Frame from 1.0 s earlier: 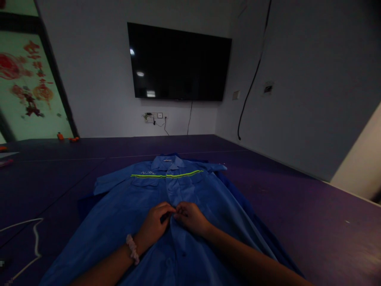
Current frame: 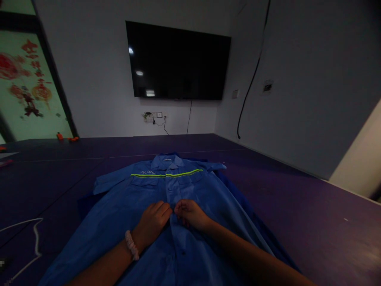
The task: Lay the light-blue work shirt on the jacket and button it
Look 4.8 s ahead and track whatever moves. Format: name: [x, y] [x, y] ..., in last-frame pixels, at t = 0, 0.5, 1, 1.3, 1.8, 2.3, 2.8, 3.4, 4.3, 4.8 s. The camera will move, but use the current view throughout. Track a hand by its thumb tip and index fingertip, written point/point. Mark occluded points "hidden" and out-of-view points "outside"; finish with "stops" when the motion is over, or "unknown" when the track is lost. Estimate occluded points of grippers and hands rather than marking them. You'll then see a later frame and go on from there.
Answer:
left hand: [167, 215]/[169, 218] [166, 216]/[169, 218] [168, 217]/[172, 218] [172, 220]/[176, 218] [174, 221]/[174, 225] [167, 221]/[171, 223] [169, 226]/[173, 220] [168, 227]/[172, 223] [173, 237]/[175, 235] outside

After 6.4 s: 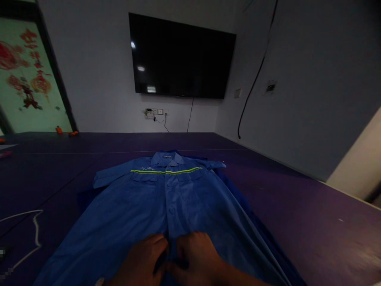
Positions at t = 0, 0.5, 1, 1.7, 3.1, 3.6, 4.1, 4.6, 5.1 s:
left hand: [157, 263]/[169, 255] [164, 260]/[169, 262] [165, 261]/[169, 263] [172, 254]/[170, 263] [169, 249]/[169, 255] [167, 251]/[169, 256] [163, 259]/[168, 248] [166, 254]/[167, 246] [167, 252]/[169, 248]
right hand: [169, 271]/[180, 264] [172, 273]/[175, 261] [181, 262]/[179, 262] [174, 252]/[178, 259] [178, 257]/[176, 256] [178, 259]/[173, 260] [175, 263]/[173, 262] [180, 259]/[175, 264] [173, 257]/[175, 259]

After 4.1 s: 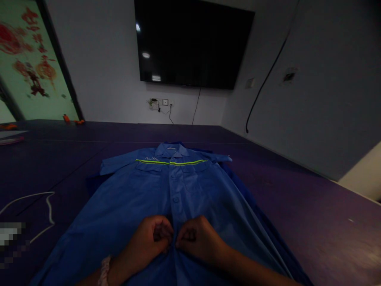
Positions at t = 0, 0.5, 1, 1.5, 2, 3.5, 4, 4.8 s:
left hand: [167, 244]/[172, 234] [170, 239]/[171, 232] [171, 238]/[172, 235] [174, 235]/[173, 237] [177, 234]/[171, 255] [170, 244]/[175, 248] stops

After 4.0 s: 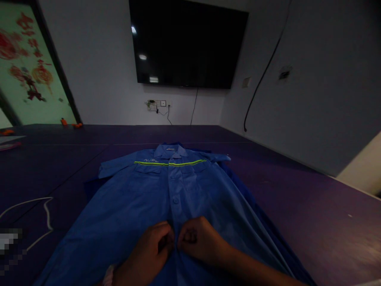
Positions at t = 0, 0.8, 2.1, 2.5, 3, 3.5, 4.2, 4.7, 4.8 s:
left hand: [168, 247]/[173, 249] [168, 245]/[174, 248] [169, 242]/[176, 241] [170, 241]/[171, 239] [172, 242]/[174, 235] [170, 245]/[175, 234] stops

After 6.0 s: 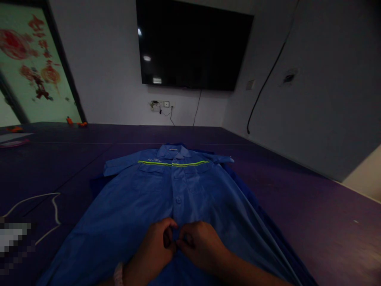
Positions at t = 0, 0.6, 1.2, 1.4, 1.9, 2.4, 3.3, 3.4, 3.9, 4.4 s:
left hand: [173, 247]/[179, 232] [171, 246]/[179, 233] [171, 247]/[181, 232] [172, 244]/[181, 234] [173, 240]/[179, 241] [172, 244]/[178, 248] [179, 245]/[170, 251] stops
right hand: [180, 244]/[179, 246] [185, 249]/[179, 249] [186, 248]/[180, 249] [186, 250]/[180, 250] [184, 251]/[179, 252] [184, 248]/[180, 248] [183, 241]/[180, 244] stops

